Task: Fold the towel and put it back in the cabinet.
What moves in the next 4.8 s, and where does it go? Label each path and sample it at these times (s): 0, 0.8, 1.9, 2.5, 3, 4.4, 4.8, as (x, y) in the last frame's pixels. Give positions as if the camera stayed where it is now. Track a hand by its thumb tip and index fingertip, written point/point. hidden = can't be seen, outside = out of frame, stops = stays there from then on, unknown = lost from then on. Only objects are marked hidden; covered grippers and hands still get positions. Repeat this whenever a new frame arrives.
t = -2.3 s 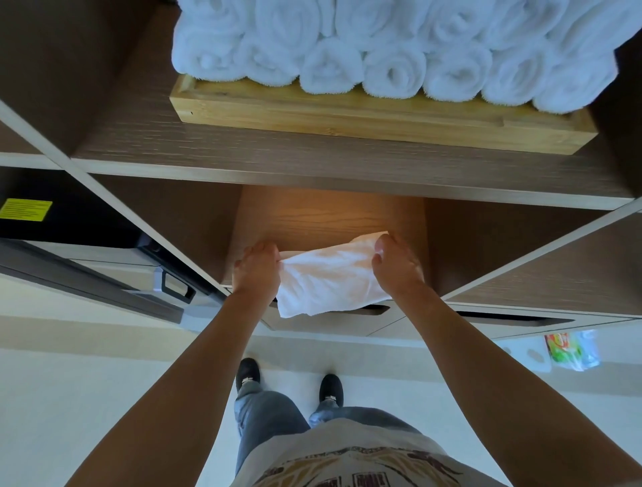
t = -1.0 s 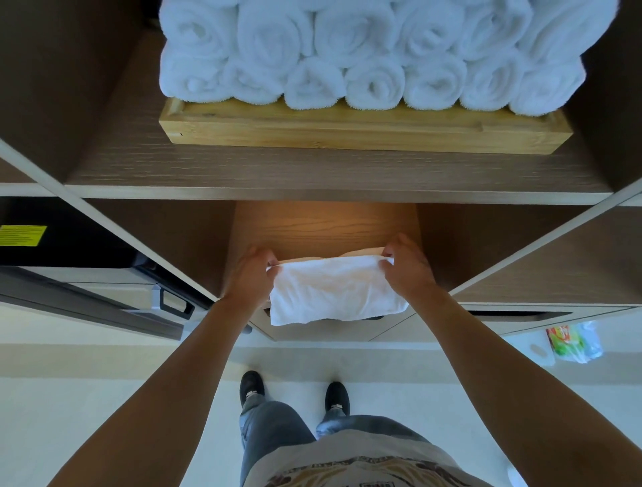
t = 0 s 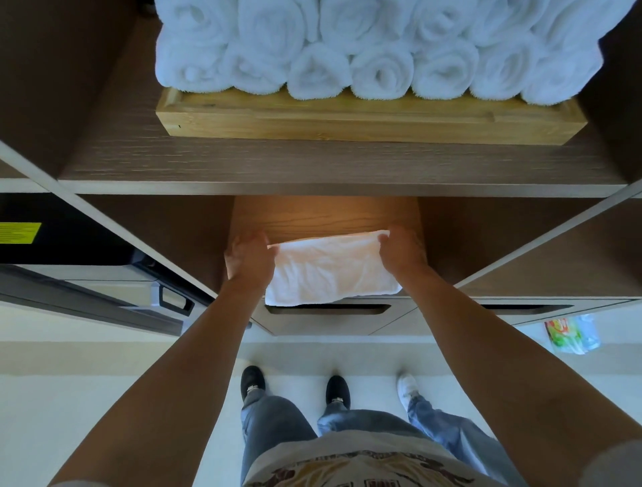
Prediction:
left hand: (273, 246)/(266, 245) (265, 290)/(276, 273) (285, 280)/(290, 257) (289, 281)/(289, 272) (303, 285)/(307, 272) (311, 261)/(311, 248) (311, 257)/(313, 252)
right hand: (385, 236)/(388, 237) (382, 281)/(371, 269) (351, 273)/(351, 249) (360, 265)/(350, 241) (339, 278)/(336, 259) (362, 262)/(358, 251) (364, 258)/(359, 258)

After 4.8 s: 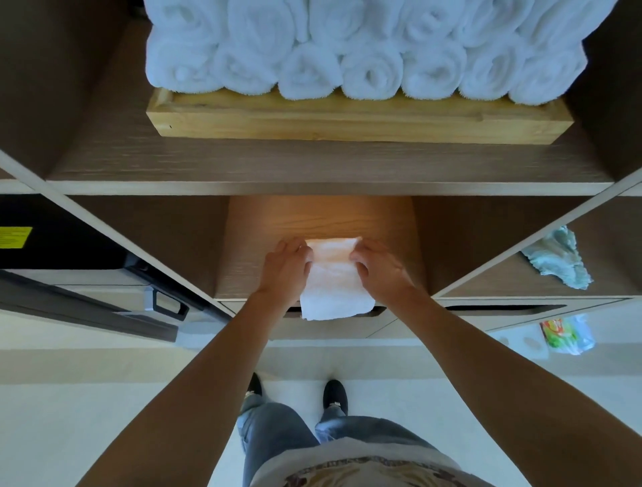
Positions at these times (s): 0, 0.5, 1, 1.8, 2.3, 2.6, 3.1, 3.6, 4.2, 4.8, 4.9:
white towel: (334, 278) (336, 280) (333, 281) (334, 271) (338, 273) (336, 279) (327, 264) (326, 276) (334, 265) (343, 261) (343, 261)
left hand: (306, 260)/(308, 254) (303, 246)/(306, 249) (306, 251)/(309, 243) (309, 298)/(313, 295) (307, 308)/(311, 298) (300, 292)/(307, 286) (306, 304)/(306, 297) (303, 277)/(301, 257) (296, 300)/(303, 293) (293, 293)/(297, 290) (293, 293)/(296, 291)
right hand: (359, 260)/(354, 260) (359, 239)/(355, 245) (357, 252)/(352, 253) (364, 288)/(361, 289) (367, 306)/(364, 296) (368, 291)/(365, 282) (367, 294)/(359, 284) (348, 273)/(347, 254) (327, 279)/(327, 269) (319, 283)/(317, 275) (320, 284)/(319, 278)

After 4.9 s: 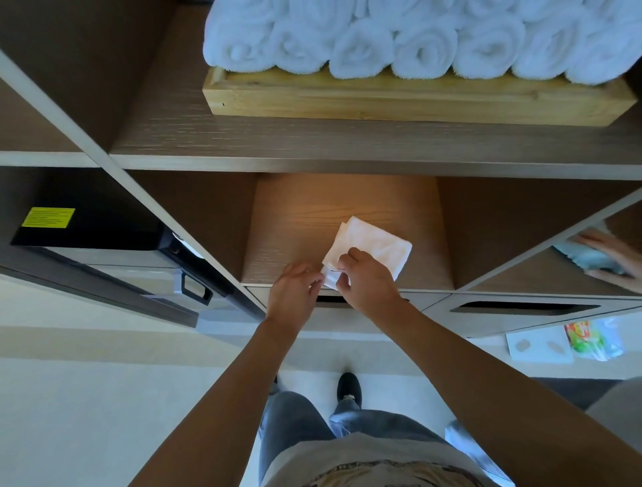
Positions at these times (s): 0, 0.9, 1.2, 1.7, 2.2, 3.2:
white towel: (368, 251) (366, 257) (365, 260) (323, 228) (318, 221) (403, 200)
left hand: (318, 281)/(321, 279) (324, 279)/(330, 265) (343, 281)/(349, 267) (299, 250)/(308, 234) (311, 264)/(314, 242) (382, 253)/(385, 225)
right hand: (345, 273)/(343, 267) (339, 286)/(343, 275) (378, 284)/(376, 267) (339, 249)/(334, 232) (338, 260)/(331, 238) (401, 238)/(404, 220)

